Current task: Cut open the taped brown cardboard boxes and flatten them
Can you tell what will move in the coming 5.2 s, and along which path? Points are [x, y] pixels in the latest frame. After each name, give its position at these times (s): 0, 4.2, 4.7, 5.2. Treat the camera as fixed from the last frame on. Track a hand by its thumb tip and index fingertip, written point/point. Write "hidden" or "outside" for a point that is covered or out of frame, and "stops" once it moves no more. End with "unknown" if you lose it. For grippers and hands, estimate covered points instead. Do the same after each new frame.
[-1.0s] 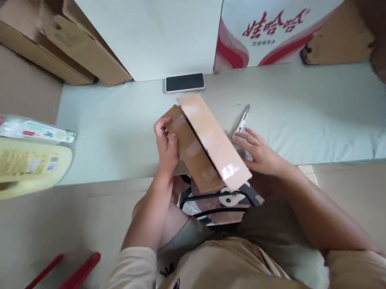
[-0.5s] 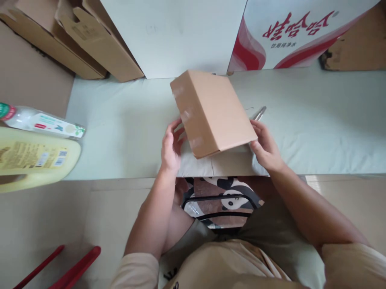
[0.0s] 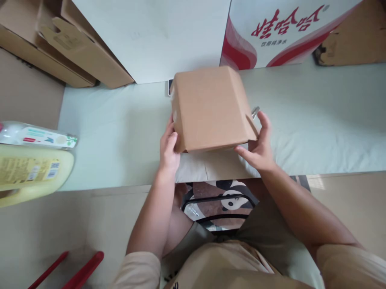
brown cardboard box: [211, 110] hidden outside [360, 16]
left hand: [173, 133]/[181, 119] [148, 120]/[169, 124] [159, 116]/[178, 126] [145, 119]/[168, 128]

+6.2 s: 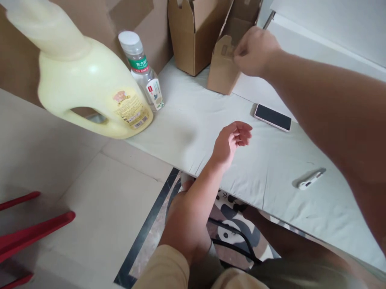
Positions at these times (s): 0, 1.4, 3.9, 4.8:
brown cardboard box: [228, 56] [290, 161] [284, 148] [276, 160]
left hand: [235, 118]/[248, 131] [288, 135]/[279, 134] [275, 147]/[264, 157] [294, 142]/[286, 128]
right hand: [239, 58]/[233, 64] [343, 189]/[380, 189] [354, 191]/[348, 167] [322, 214]/[322, 184]

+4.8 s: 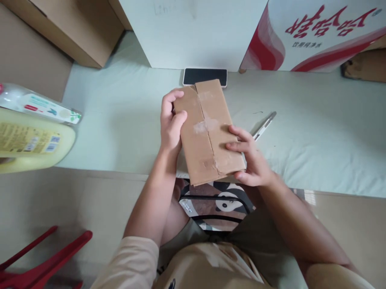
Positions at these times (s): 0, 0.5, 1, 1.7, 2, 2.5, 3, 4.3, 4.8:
brown cardboard box: [208, 131] [207, 132] [212, 135] [229, 137] [228, 138] [228, 137] [231, 137] [234, 136] [234, 136]
white utility knife: [264, 127] [262, 130] [259, 122] [288, 134] [256, 140] [256, 152] [281, 173] hidden hidden
left hand: [185, 110]/[183, 95] [179, 117]/[179, 97] [181, 121]/[185, 99] [202, 133]/[203, 107] [204, 131]/[205, 107] [203, 130]/[204, 107] [202, 128]/[201, 105] [204, 124]/[201, 104] [203, 124]/[199, 104]
right hand: [233, 178]/[224, 147] [252, 140]/[252, 133] [251, 140]/[257, 131] [281, 147]/[282, 131] [253, 150]/[246, 135] [254, 160]/[239, 150] [277, 179]/[263, 178] unknown

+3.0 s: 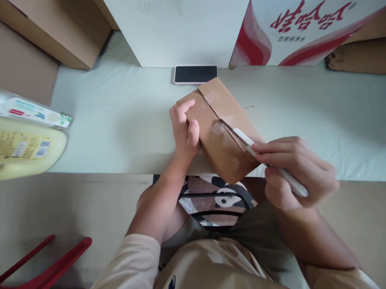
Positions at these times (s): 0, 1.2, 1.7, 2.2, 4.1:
brown cardboard box: [222, 131] [225, 130] [225, 130] [222, 132] [224, 119]
white utility knife: [267, 160] hidden hidden [269, 121] [274, 109]
left hand: [193, 123]/[191, 101] [195, 120]/[192, 100] [194, 120]/[190, 100] [192, 122]/[188, 104] [187, 125]/[179, 129]

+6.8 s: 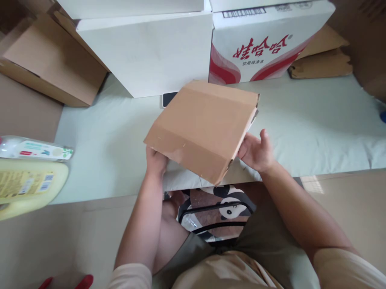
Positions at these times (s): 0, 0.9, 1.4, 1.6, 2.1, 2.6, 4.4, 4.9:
brown cardboard box: [204, 128] [225, 139] outside outside [315, 56] stops
brown cardboard box: [54, 63] [54, 63] [54, 63] [54, 63] [54, 63] [54, 63] [208, 125] [206, 134]
left hand: [171, 139]/[168, 135] [170, 146]/[176, 138] [179, 147]/[182, 138] [180, 145]/[184, 140] [169, 151]/[174, 148] [131, 165]/[127, 167] [129, 149]/[155, 137] [153, 150]/[163, 145]
right hand: [261, 125]/[232, 136] [256, 142]/[250, 142] outside outside/[361, 84] [245, 128]/[250, 149] [141, 135]/[147, 139] [218, 148]/[216, 117] [249, 138]/[228, 115]

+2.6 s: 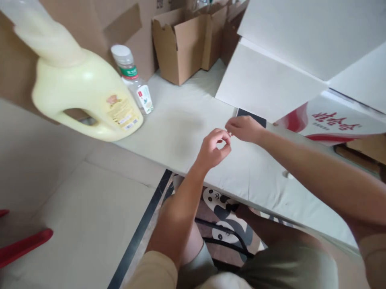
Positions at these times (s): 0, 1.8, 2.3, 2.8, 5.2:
brown cardboard box: [180, 48] [258, 148] [251, 154] [242, 154] [242, 135]
left hand: [227, 147]/[227, 146] [256, 136]/[259, 137] [276, 147]/[260, 146] [275, 153]/[257, 151] [250, 137]/[250, 140]
right hand: [227, 127]/[227, 133] [310, 172]/[317, 149] [351, 177]/[334, 153] unknown

